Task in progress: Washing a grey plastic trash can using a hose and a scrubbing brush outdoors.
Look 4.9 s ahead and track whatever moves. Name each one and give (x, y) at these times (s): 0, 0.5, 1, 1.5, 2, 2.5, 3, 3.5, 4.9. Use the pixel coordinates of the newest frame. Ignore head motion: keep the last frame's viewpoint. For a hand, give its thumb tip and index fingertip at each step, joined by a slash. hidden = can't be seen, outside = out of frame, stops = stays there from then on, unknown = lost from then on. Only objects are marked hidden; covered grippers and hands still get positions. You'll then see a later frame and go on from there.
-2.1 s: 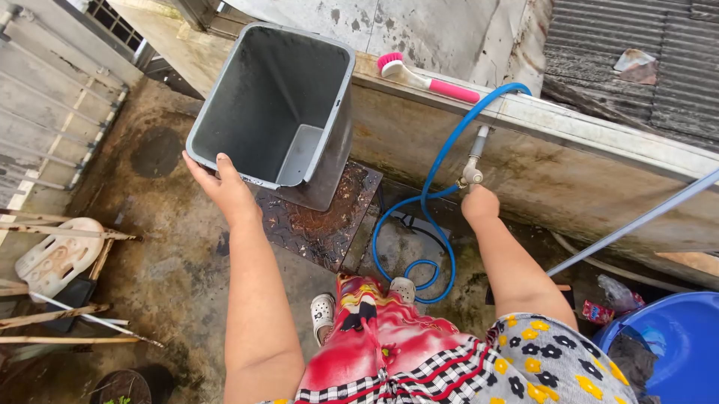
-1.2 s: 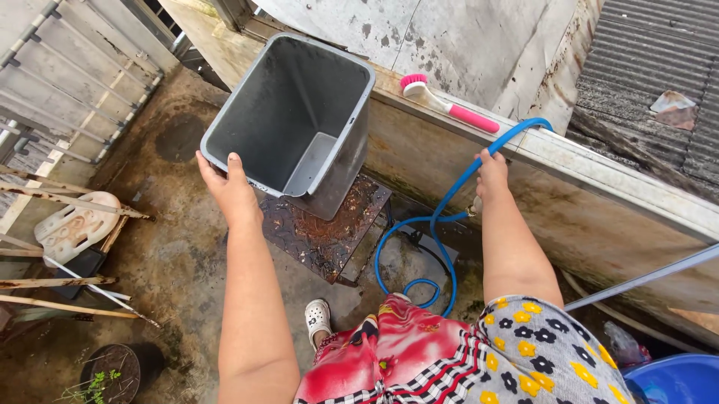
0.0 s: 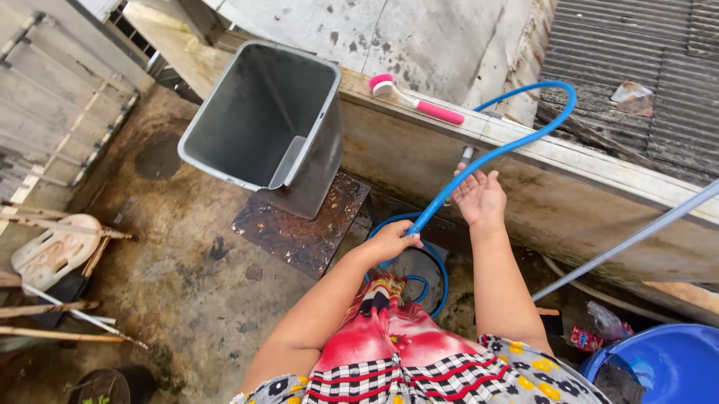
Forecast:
blue garden hose: (440, 200) (442, 188) (433, 191) (432, 220) (420, 198) (431, 221) (422, 202) (414, 186) (360, 242)
left hand: (419, 237)/(419, 238) (427, 205)/(412, 189) (428, 197)/(424, 192) (412, 208)/(411, 199) (416, 207)/(420, 202) (414, 213)/(418, 206) (427, 206)/(430, 201) (362, 208)/(363, 199) (266, 182)/(243, 183)
right hand: (494, 169)/(469, 163) (391, 214)/(395, 202) (432, 199)/(431, 193) (438, 212)/(434, 208) (442, 204)/(438, 196) (436, 199)/(436, 191) (442, 203)/(451, 183) (407, 194)/(412, 169) (276, 135)/(272, 112)

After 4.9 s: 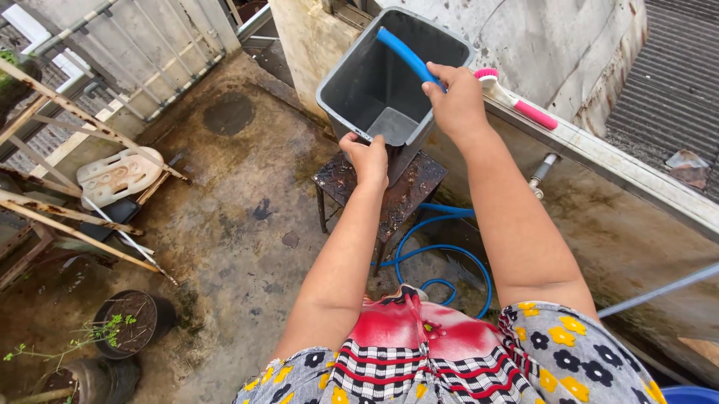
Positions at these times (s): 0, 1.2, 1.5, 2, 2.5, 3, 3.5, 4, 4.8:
grey plastic trash can: (391, 88) (401, 92) (406, 94) (409, 91) (417, 95) (414, 101) (407, 98) (410, 95) (399, 93)
blue garden hose: (455, 211) (473, 214) (473, 213) (481, 230) (482, 259) (483, 258) (458, 229) (472, 229) (493, 252)
left hand: (380, 136)/(355, 133) (389, 139)/(372, 139) (389, 145)/(373, 141) (390, 147)/(374, 142) (398, 149)/(383, 144) (395, 150)/(381, 148) (394, 151)/(379, 147) (397, 149)/(382, 144) (377, 131)/(364, 131)
right hand: (422, 86)/(426, 65) (457, 78)/(461, 58) (459, 75)/(464, 55) (467, 93)/(469, 75) (501, 111)/(502, 102) (493, 147)/(491, 131) (435, 103)/(439, 83) (477, 97)/(483, 78) (501, 149)/(501, 130)

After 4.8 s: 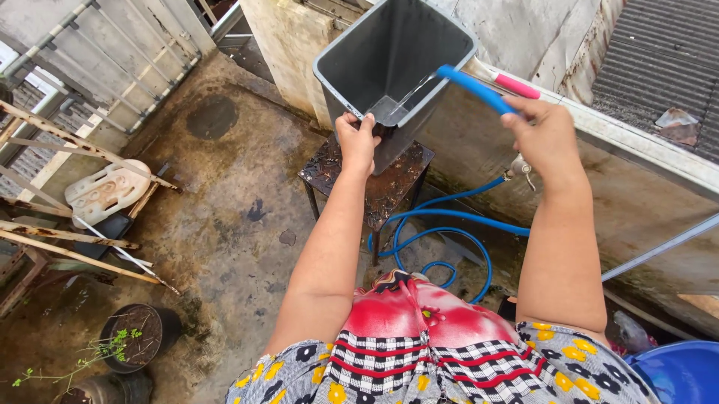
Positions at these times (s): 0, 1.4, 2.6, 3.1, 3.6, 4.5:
grey plastic trash can: (391, 74) (386, 71) (395, 80) (417, 84) (410, 67) (392, 74)
blue garden hose: (500, 226) (477, 217) (472, 205) (476, 212) (483, 220) (448, 233)
left hand: (371, 115)/(358, 116) (366, 120)/(353, 120) (363, 148)/(350, 146) (383, 136)/(371, 135) (380, 126)/(368, 127) (364, 110)/(353, 111)
right hand: (501, 121)/(499, 102) (480, 82)/(482, 63) (451, 88)/(449, 69) (466, 109)/(465, 97) (465, 112)/(462, 99) (434, 165)/(437, 141)

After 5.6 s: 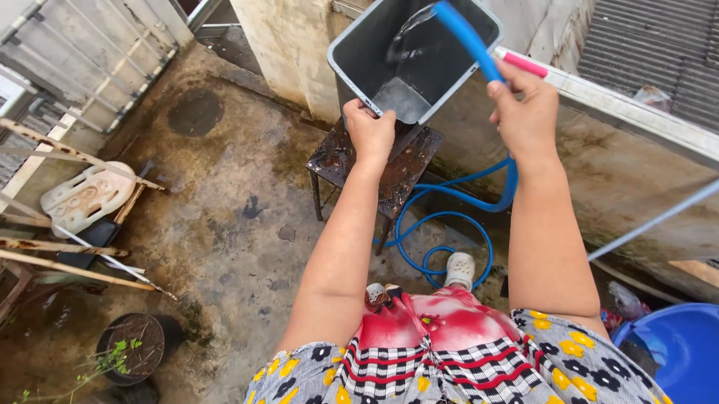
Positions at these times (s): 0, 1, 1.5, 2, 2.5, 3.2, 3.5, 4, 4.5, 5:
grey plastic trash can: (410, 62) (431, 70) (431, 70) (431, 70) (431, 70) (431, 70) (431, 70) (431, 70) (431, 70) (438, 74)
blue garden hose: (502, 204) (605, 119) (564, 111) (591, 90) (607, 112) (669, 88) (706, 67) (616, 109) stops
pink and white scrubbing brush: (508, 57) (508, 57) (508, 57) (508, 57) (508, 57) (508, 57) (508, 57) (508, 57) (508, 72) (513, 26)
metal tap handle: hidden (569, 161) (552, 157) stops
left hand: (389, 110)/(364, 100) (554, 177)/(540, 173) (562, 128)/(551, 128) (590, 100)/(576, 101) (594, 135)/(563, 112) (622, 119)/(610, 116) (679, 76)/(684, 55) (569, 40)/(564, 17) (383, 128)/(358, 128) (396, 126)/(366, 105)
right hand: (491, 83)/(496, 59) (702, 38)/(691, 40) (530, 165)/(539, 178) (533, 198)/(520, 184) (627, 81)/(613, 92) outside (665, 109)/(662, 111) (544, 95)/(548, 84) (526, 89)/(527, 83) (507, 53)/(505, 60)

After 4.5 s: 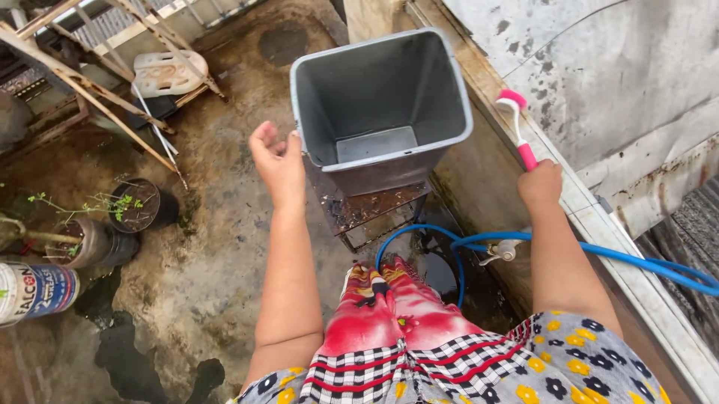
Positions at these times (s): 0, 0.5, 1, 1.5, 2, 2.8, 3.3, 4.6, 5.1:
grey plastic trash can: (380, 110) (384, 107) (402, 114) (378, 107) (391, 109) (372, 117) (358, 134) outside (622, 9)
pink and white scrubbing brush: (521, 141) (494, 95) (535, 148) (517, 147) (531, 140) (436, 90) (389, 90) (686, 78) (682, 111)
left hand: (293, 132)/(269, 120) (326, 137)/(317, 103) (340, 143)/(330, 87) (343, 134)/(324, 70) (357, 128)/(334, 70) (376, 88)/(347, 53) (302, 162)/(288, 174) outside outside
right hand: (532, 170)/(539, 164) (474, 121)/(476, 127) (482, 163)/(483, 153) (473, 155)/(475, 152) (485, 150)/(486, 151) (405, 131)/(422, 106) (375, 147)/(381, 142) (662, 60)/(650, 66) (662, 93)/(654, 92)

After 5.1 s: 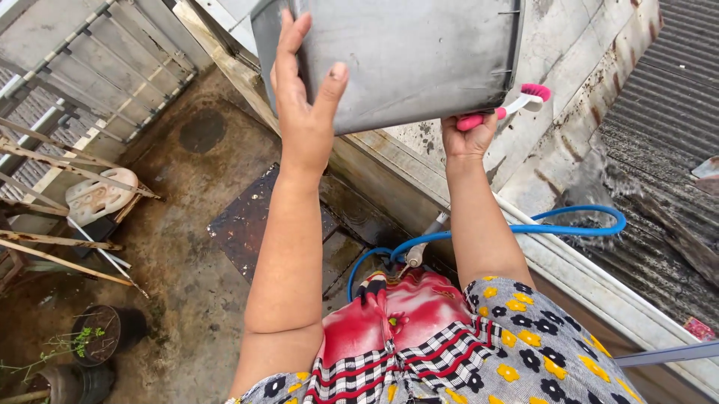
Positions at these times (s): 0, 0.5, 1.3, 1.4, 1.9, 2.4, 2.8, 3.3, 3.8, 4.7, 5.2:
grey plastic trash can: (393, 58) (324, 131) (231, 216) (228, 220) (223, 219) (206, 237) (210, 250) (217, 270) stops
pink and white scrubbing brush: (506, 111) (477, 134) (382, 177) (378, 183) (368, 195) (380, 200) (305, 210) (307, 239) (302, 228) (314, 242) (211, 291)
left hand: (344, 69)/(304, 22) (214, 170)/(218, 149) (137, 246)/(148, 230) (135, 245)/(147, 230) (147, 245)/(156, 231) (189, 255)/(165, 239) (202, 281)/(187, 270) (238, 325)/(214, 310) (228, 328)/(202, 313) (190, 323)/(166, 306) (180, 325)/(155, 309)
right hand: (489, 97)/(482, 99) (448, 132)/(440, 133) (360, 180)/(351, 177) (356, 184)/(348, 181) (347, 193)/(342, 193) (352, 214)/(363, 212) (319, 248)/(328, 221) (322, 273)/(321, 244) (317, 259)/(317, 231) (321, 270)/(328, 245) (234, 317)/(232, 293)

